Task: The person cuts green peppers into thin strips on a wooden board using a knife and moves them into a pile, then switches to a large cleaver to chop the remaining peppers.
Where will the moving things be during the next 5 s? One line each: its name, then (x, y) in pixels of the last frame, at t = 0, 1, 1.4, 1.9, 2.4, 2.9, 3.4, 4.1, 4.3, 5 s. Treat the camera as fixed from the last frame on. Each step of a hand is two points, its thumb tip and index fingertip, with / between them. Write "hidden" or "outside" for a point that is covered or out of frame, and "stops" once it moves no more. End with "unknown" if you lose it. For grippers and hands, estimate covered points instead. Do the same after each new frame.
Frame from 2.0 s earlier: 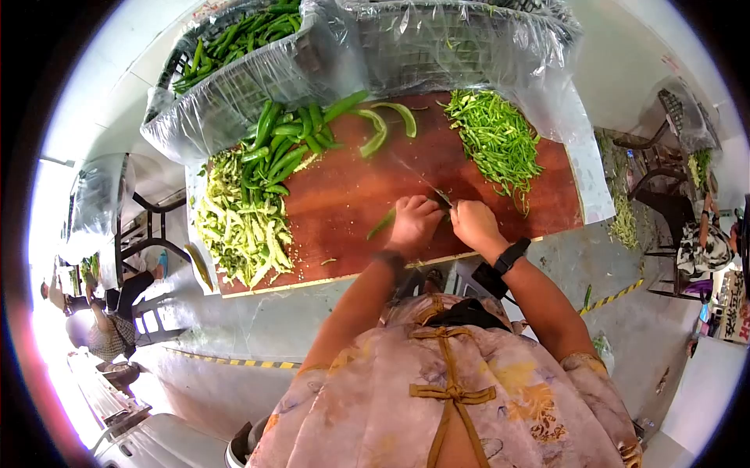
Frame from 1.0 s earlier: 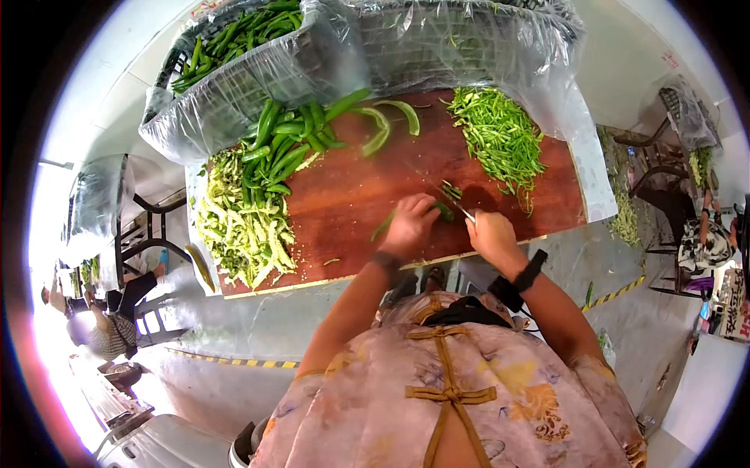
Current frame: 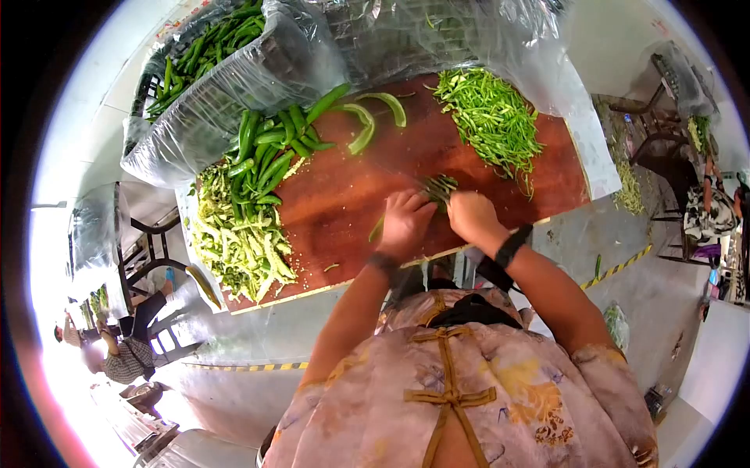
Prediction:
kitchen cleaver: (422, 185) (425, 190) (431, 203) (407, 183) (440, 206) (437, 212) (431, 205) (432, 205) (429, 204) (449, 193)
right hand: (448, 203)/(456, 206) (451, 209)/(458, 211) (466, 231)/(475, 233) (439, 208)/(449, 215) (469, 229)/(475, 229) (474, 239)/(481, 238) (470, 232)/(477, 233) (467, 236)/(474, 237) (466, 236)/(475, 240) (472, 222)/(479, 226)

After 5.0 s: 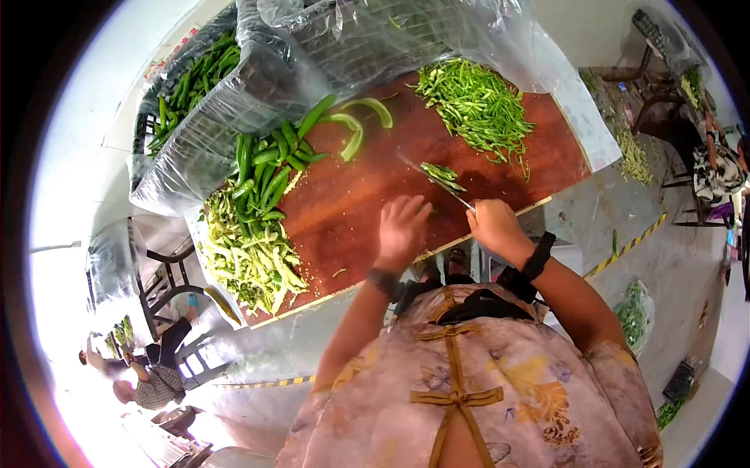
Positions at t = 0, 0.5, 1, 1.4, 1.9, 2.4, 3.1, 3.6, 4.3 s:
kitchen cleaver: (442, 185) (438, 193) (422, 201) (414, 197) (404, 173) (423, 199) (426, 198) (418, 199) (421, 205)
right hand: (468, 211)/(477, 213) (470, 217)/(477, 219) (463, 227)/(470, 228) (451, 217)/(456, 218) (438, 198)/(448, 202) (461, 227)/(470, 231) (458, 221)/(469, 224) (454, 227)/(465, 231) (457, 231)/(465, 230)

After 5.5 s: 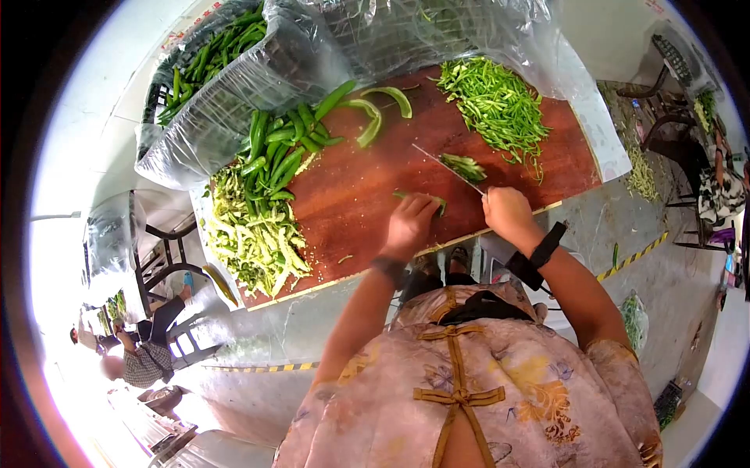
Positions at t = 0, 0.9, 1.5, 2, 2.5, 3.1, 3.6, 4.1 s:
kitchen cleaver: (451, 171) (414, 184) (424, 196) (435, 202) (424, 201) (430, 204) (413, 192) (427, 200)
green pepper piece: (422, 199) (411, 193) (408, 193) (427, 205) (425, 201) (428, 204) (422, 200) (421, 202)
left hand: (432, 214)/(439, 202) (427, 212)/(432, 204) (427, 212)/(429, 208) (425, 210)/(427, 206) (422, 209)/(428, 205) (420, 208)/(423, 204) (418, 206)/(423, 202) (403, 209)/(408, 199)
right hand: (483, 201)/(491, 205) (441, 201)/(450, 203) (461, 220)/(472, 224) (466, 220)/(476, 223) (467, 227)/(469, 228) (467, 230)/(476, 231) (437, 210)/(449, 214) (458, 221)/(467, 224)

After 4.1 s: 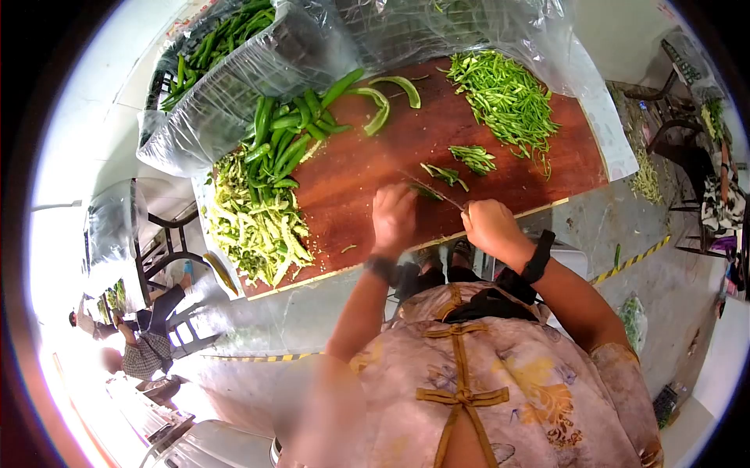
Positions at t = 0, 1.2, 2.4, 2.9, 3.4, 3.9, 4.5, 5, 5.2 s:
kitchen cleaver: (434, 191) (424, 182) (428, 196) (413, 178) (446, 159) (435, 185) (490, 104) (491, 127) (491, 160)
green pepper piece: (428, 193) (421, 193) (414, 186) (414, 186) (417, 178) hidden hidden hidden hidden
small bunch of pepper strips: (473, 158) (473, 158) (473, 158) (473, 158) (469, 161) (467, 159) (490, 89) hidden hidden
left hand: (409, 200)/(415, 190) (410, 197)/(412, 191) (392, 176)/(402, 154) (390, 189)/(392, 165) (416, 203)/(424, 190) (368, 220)/(367, 201) (376, 218)/(373, 201) (376, 183)/(371, 167) (381, 139)/(373, 117)
right hand: (465, 213)/(474, 217) (454, 207)/(466, 213) (461, 220)/(464, 222) (445, 206)/(456, 209) (476, 192)/(486, 194) (472, 211)/(476, 198) (523, 128)/(530, 127) (511, 155)/(521, 158) (514, 189)/(521, 188)

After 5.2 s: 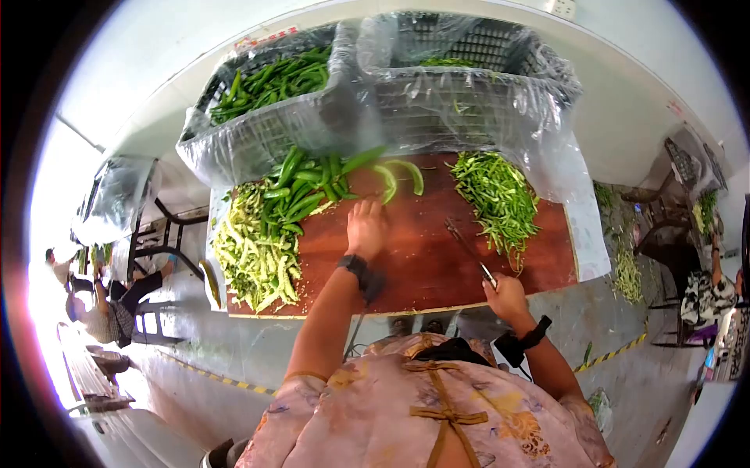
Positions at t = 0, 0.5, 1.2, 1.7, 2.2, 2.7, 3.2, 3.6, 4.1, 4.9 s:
kitchen cleaver: (470, 252) (479, 269) (420, 245) (409, 243) (463, 251) (484, 276) (479, 272) (480, 273) (481, 274) (452, 278)
long green pepper half: (389, 183) (404, 192) (403, 247) (411, 243) (421, 238) (434, 240) (447, 264) (444, 258) (441, 270) (446, 271)
left hand: (382, 215)/(381, 195) (397, 213)/(400, 195) (397, 275)/(400, 271) (400, 275)/(403, 266) (398, 251)/(400, 235) (423, 247)/(424, 238) (440, 266)/(441, 260) (436, 261)/(439, 249) (435, 266)/(444, 255) (436, 276)/(443, 272)
right hand: (484, 280)/(491, 280) (491, 294)/(497, 290) (439, 278)/(446, 278) (432, 272)/(441, 274) (473, 282)/(479, 281) (491, 308)/(496, 308) (490, 305)/(496, 303) (489, 305)/(495, 303) (489, 304)/(494, 301) (475, 308)/(480, 304)

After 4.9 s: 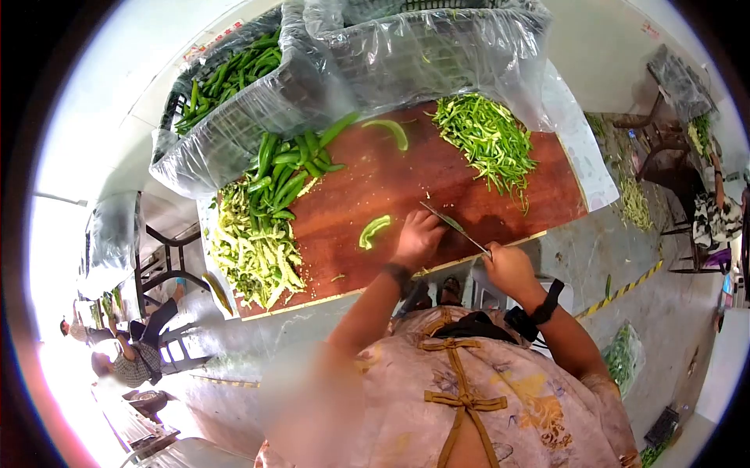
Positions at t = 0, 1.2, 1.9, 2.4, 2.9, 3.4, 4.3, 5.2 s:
kitchen cleaver: (456, 228) (454, 216) (431, 211) (440, 220) (437, 194) (440, 216) (431, 199) (438, 201)
left hand: (439, 230)/(446, 224) (438, 231)/(447, 223) (436, 232)/(444, 224) (437, 231)/(445, 224) (438, 230)/(445, 222) (427, 229)/(434, 219) stops
right hand: (486, 255)/(492, 250) (474, 234)/(481, 235) (455, 226)/(462, 229) (475, 240)/(482, 244) (456, 217)/(464, 222) (467, 233)/(473, 235) (457, 220)/(465, 224) (464, 230)/(474, 234)

